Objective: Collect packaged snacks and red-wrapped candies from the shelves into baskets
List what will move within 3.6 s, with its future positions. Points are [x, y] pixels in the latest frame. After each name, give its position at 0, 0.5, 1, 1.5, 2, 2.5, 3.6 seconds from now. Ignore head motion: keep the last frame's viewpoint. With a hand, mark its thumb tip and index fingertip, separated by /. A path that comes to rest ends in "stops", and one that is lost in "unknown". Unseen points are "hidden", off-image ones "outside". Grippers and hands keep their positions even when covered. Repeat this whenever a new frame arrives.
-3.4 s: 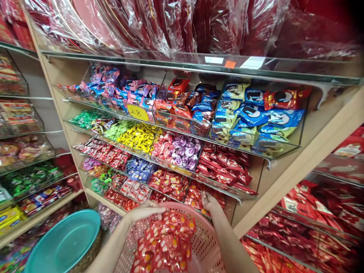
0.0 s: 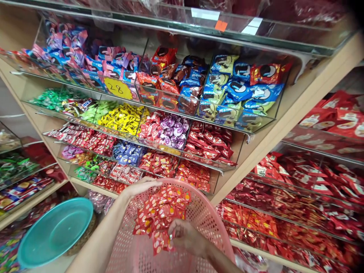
pink perforated plastic basket: [169, 237] [170, 244] [168, 248] [165, 250] [167, 244] [165, 240] [165, 248]
red candy packet with orange dot: [163, 241] [164, 247] [159, 236] [153, 229] hidden hidden hidden
right hand: [170, 246]/[170, 237] [171, 249]/[173, 241] [168, 239]/[164, 239] [163, 226]/[160, 230] [172, 217]/[172, 216] [178, 217]/[179, 214] [177, 220]/[179, 212]

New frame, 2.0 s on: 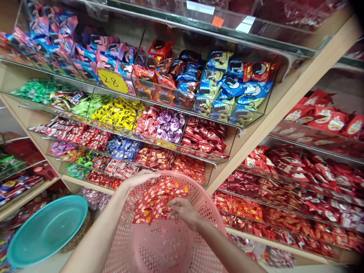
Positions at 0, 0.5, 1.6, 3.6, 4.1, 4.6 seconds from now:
pink perforated plastic basket: [165, 231] [163, 227] [163, 233] [156, 228] [160, 221] hidden
left hand: [159, 174]/[155, 183] [157, 174]/[151, 182] [156, 175]/[150, 184] [154, 171]/[152, 176] [156, 170]/[151, 175] unknown

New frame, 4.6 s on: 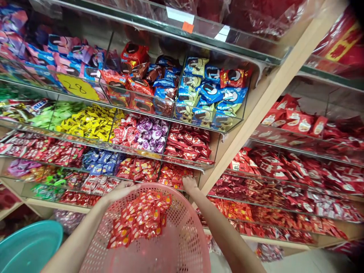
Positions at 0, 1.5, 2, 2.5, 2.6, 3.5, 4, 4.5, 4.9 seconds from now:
pink perforated plastic basket: hidden [144, 245] [144, 245] [144, 239] [144, 236] [146, 230] [145, 225] [147, 221] [147, 220]
right hand: [185, 182]/[183, 180] [145, 208]/[147, 209] [157, 195]/[162, 191] [159, 188]/[163, 187] [159, 189]/[163, 187] unknown

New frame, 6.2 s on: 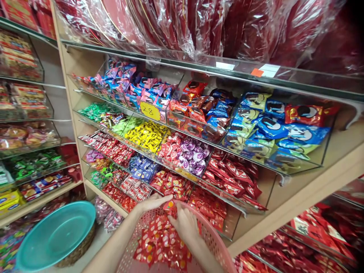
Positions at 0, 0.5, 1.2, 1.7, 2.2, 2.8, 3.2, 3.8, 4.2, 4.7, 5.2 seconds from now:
pink perforated plastic basket: [173, 252] [174, 255] [173, 258] [171, 263] [171, 259] [171, 259] [172, 263] [173, 271] outside outside outside
red candy packet with orange dot: [170, 207] [170, 209] [168, 215] [168, 218] [170, 213] [172, 216] [172, 220] [171, 223] [174, 223] [184, 215] [183, 217]
left hand: [171, 197]/[164, 210] [171, 202]/[161, 211] [171, 205]/[159, 212] [171, 206]/[157, 210] [170, 202]/[157, 209] [171, 203]/[166, 214] [171, 208]/[164, 216] [172, 213]/[164, 218] [175, 208]/[166, 218] [175, 216]/[172, 222] [176, 219]/[168, 223]
right hand: [173, 216]/[177, 205] [169, 216]/[176, 206] [173, 209]/[175, 218] [171, 211]/[176, 220] [173, 210]/[178, 219] [176, 212]/[180, 220] [176, 215]/[181, 224] [172, 224]/[176, 235] [176, 224]/[179, 231] [182, 219]/[180, 218] [180, 221]/[181, 219]

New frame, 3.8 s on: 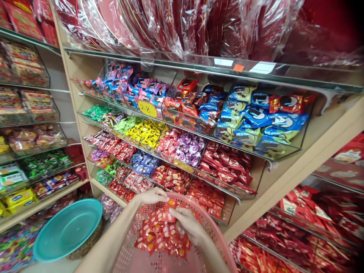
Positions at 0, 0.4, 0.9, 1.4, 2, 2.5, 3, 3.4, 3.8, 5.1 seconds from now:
pink perforated plastic basket: [172, 247] [174, 249] [173, 250] [172, 253] [175, 259] [171, 270] outside outside outside outside
red candy packet with orange dot: [170, 209] [172, 208] [182, 201] [180, 202] [182, 206] [181, 209] hidden hidden hidden hidden
red patterned candy packet: hidden hidden hidden hidden hidden hidden hidden [149, 254] outside [148, 253]
left hand: [170, 200]/[163, 205] [173, 195]/[165, 205] [173, 201]/[171, 207] [174, 203]/[167, 208] [175, 203]/[172, 207] [176, 206]/[170, 210] [175, 200]/[172, 208] stops
right hand: [171, 209]/[174, 218] [174, 208]/[177, 215] [179, 203]/[178, 204] [178, 205]/[179, 205] [179, 206]/[181, 205] [186, 203]/[186, 208] [173, 233]/[175, 231] [157, 249]/[157, 249] [149, 267]/[147, 267] [154, 256]/[156, 257]

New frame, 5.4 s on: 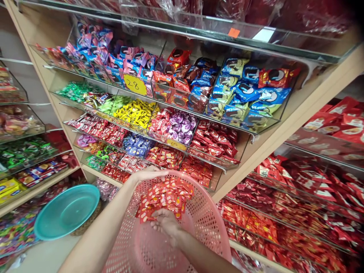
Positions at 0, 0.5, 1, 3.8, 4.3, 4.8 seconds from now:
pink perforated plastic basket: [167, 230] [171, 228] [171, 223] [163, 209] [164, 214] [167, 214]
left hand: [167, 173]/[165, 182] [168, 174]/[166, 183] [167, 174]/[165, 184] [172, 164]/[161, 170] [171, 166]/[161, 171] [174, 165]/[164, 171]

